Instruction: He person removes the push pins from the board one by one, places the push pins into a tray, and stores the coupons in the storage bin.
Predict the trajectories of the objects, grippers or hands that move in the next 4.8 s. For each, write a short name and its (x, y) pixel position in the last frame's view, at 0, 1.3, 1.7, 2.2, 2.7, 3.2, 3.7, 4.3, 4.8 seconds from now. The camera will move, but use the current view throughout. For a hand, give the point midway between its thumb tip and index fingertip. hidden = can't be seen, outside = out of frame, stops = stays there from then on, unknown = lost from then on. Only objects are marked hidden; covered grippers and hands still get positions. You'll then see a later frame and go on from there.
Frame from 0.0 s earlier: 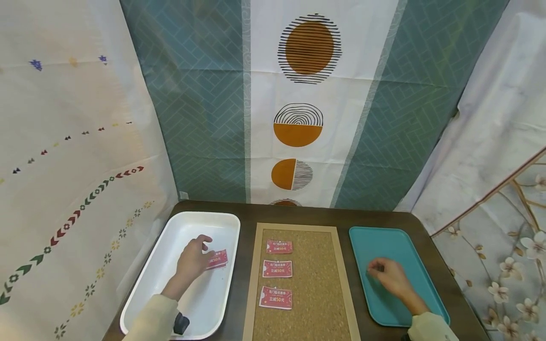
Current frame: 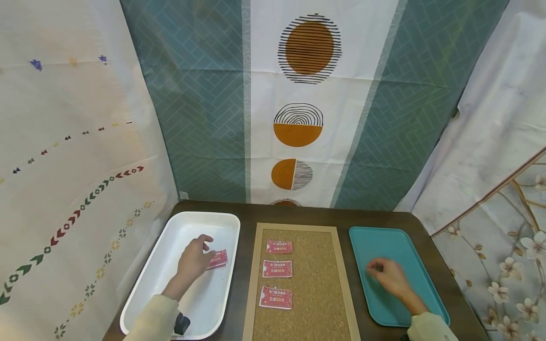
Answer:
left hand: (209, 249) (239, 257) (242, 258) (249, 262) (253, 264) (259, 271) (261, 276) (262, 282) (266, 287)
right hand: (365, 271) (333, 274) (327, 275) (317, 278) (309, 279) (298, 280) (289, 281) (280, 284) (276, 288)

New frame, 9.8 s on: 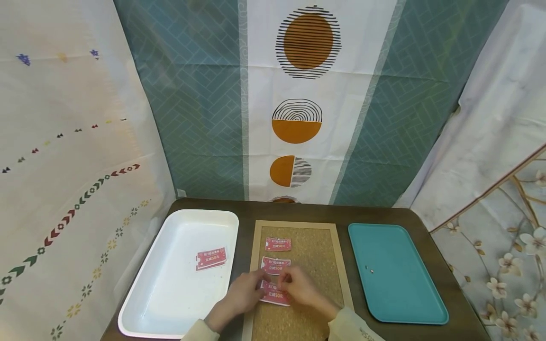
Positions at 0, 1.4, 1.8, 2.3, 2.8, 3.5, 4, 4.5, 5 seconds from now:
pink coupon: (274, 294) (270, 277) (268, 273) (266, 269) (262, 264) (257, 259) (254, 255) (247, 251) (244, 249)
small metal push pin: (279, 285) (303, 276) (308, 274) (314, 272) (319, 272) (325, 271) (329, 270) (337, 267) (345, 269)
left hand: (265, 288) (258, 272) (256, 269) (254, 265) (250, 260) (247, 257) (242, 253) (236, 248) (231, 247)
right hand: (276, 287) (300, 279) (306, 278) (311, 275) (317, 273) (324, 271) (326, 271) (335, 269) (342, 270)

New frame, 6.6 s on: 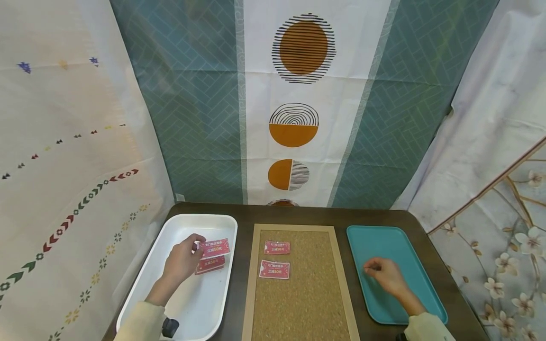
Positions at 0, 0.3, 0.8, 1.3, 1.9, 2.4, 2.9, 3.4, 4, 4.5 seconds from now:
pink coupon: (213, 248) (210, 249) (206, 256) stops
left hand: (200, 247) (195, 249) (192, 253) (192, 260) (191, 257) (204, 250) (213, 249) (224, 247) (230, 245) (238, 246)
right hand: (363, 271) (367, 271) (367, 273) (366, 275) (363, 272) (351, 269) (339, 270) (329, 269) (319, 266) (309, 264)

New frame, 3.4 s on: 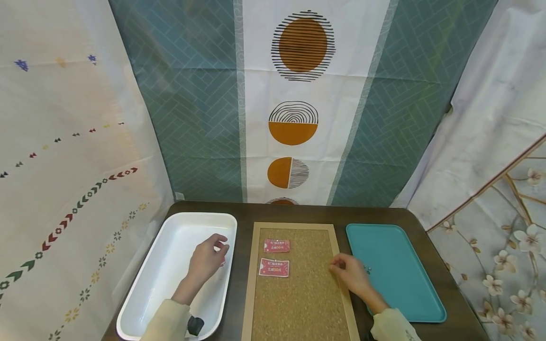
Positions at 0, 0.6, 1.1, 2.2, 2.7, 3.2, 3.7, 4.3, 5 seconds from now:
left hand: (224, 246) (230, 243) (238, 245) (256, 247) (260, 250) (262, 255) (263, 256) (265, 261) (265, 262)
right hand: (328, 267) (319, 265) (309, 262) (284, 260) (278, 260) (274, 261) stops

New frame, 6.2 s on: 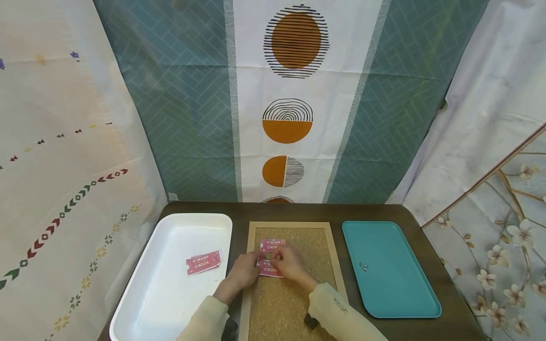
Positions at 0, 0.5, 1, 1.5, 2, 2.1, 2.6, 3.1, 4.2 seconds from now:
pink coupon: (270, 268) (269, 267) (267, 263) (265, 258) (262, 256) (261, 255) (260, 253) stops
small metal push pin: (270, 260) (273, 261) (282, 260) (289, 261) (296, 261) (297, 261) (302, 261) (306, 261) (315, 260)
left hand: (261, 263) (259, 262) (257, 256) (255, 253) (251, 250) (251, 250) (249, 247) stops
right hand: (269, 261) (270, 262) (278, 260) (286, 261) (293, 261) (295, 262) (298, 262) (303, 263) (313, 262)

